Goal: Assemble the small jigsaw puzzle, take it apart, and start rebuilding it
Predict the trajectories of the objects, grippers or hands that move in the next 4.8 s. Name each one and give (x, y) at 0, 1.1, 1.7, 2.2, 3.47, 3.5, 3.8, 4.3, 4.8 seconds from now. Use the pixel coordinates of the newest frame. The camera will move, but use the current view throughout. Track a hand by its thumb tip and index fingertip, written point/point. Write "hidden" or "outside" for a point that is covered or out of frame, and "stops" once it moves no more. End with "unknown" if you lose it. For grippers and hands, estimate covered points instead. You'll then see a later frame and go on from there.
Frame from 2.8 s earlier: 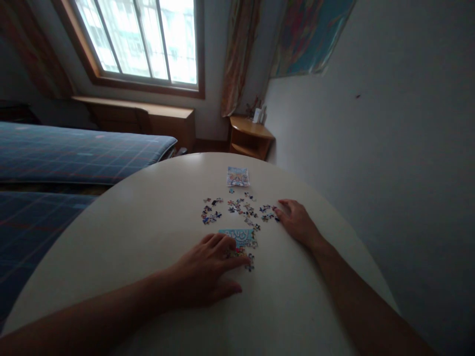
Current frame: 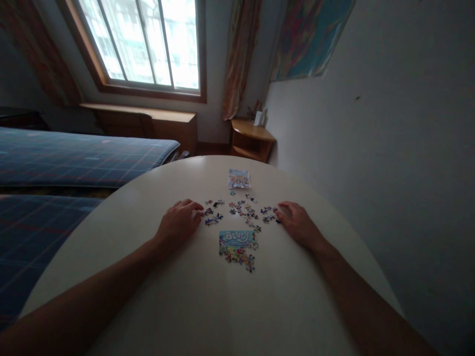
left hand: (199, 213)/(202, 211) (199, 211)/(203, 199) (207, 214)/(214, 212) (202, 215)/(210, 210) (210, 219)/(218, 215) (210, 219)/(218, 215) (213, 224)/(222, 220) (215, 226)/(223, 224) (218, 249)/(228, 248)
right hand: (277, 211)/(278, 206) (277, 211)/(278, 206) (277, 212)/(278, 206) (277, 211)/(277, 206) (270, 213)/(269, 203) (268, 214)/(266, 204) (248, 231)/(239, 219) (245, 209)/(242, 209) (237, 203)/(228, 204)

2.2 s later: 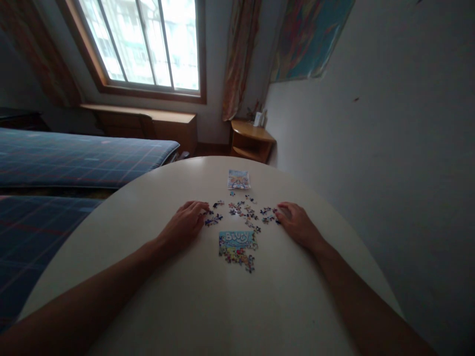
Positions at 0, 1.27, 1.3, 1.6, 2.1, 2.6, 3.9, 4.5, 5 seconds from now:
left hand: (202, 216)/(210, 211) (210, 220)/(217, 216) (210, 220)/(218, 216) (212, 225)/(222, 221) (215, 227)/(223, 225) (218, 250)/(227, 249) stops
right hand: (277, 212)/(277, 207) (270, 214)/(268, 204) (268, 215)/(265, 204) (248, 232)/(239, 220) (244, 210)/(242, 210) (237, 204)/(228, 205) (240, 212)/(238, 208) (241, 212)/(236, 207) (240, 218)/(240, 215)

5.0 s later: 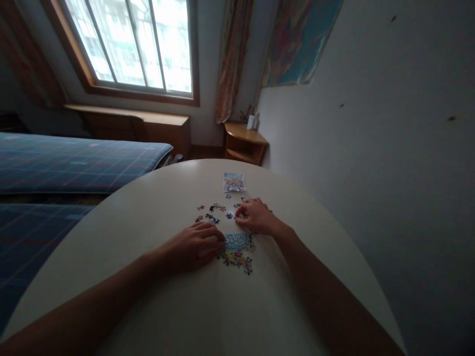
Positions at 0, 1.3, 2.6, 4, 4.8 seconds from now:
dark multicolored jigsaw piece: (260, 221) (260, 221) (257, 219) (256, 217) (236, 262)
left hand: (215, 252)/(225, 252) (217, 250)/(224, 252) (216, 250)/(224, 251) (216, 249)/(225, 251) (220, 262)/(231, 263)
right hand: (237, 220)/(236, 217) (256, 214)/(257, 213) (261, 223)/(262, 222) (258, 224)/(254, 217) (238, 272)/(239, 267)

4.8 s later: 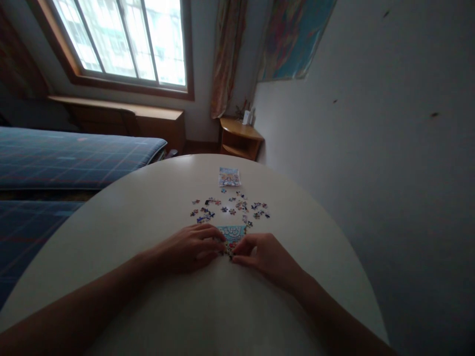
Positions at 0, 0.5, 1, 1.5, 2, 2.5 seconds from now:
left hand: (215, 254)/(226, 254) (217, 271)/(232, 268) (218, 270)/(232, 265) (218, 274)/(234, 265) (220, 274)/(234, 266) (218, 274)/(228, 269)
right hand: (233, 263)/(234, 258) (237, 264)/(235, 258) (238, 263)/(237, 260) (242, 266)/(235, 264) (246, 272)/(238, 268) (245, 267)/(242, 267)

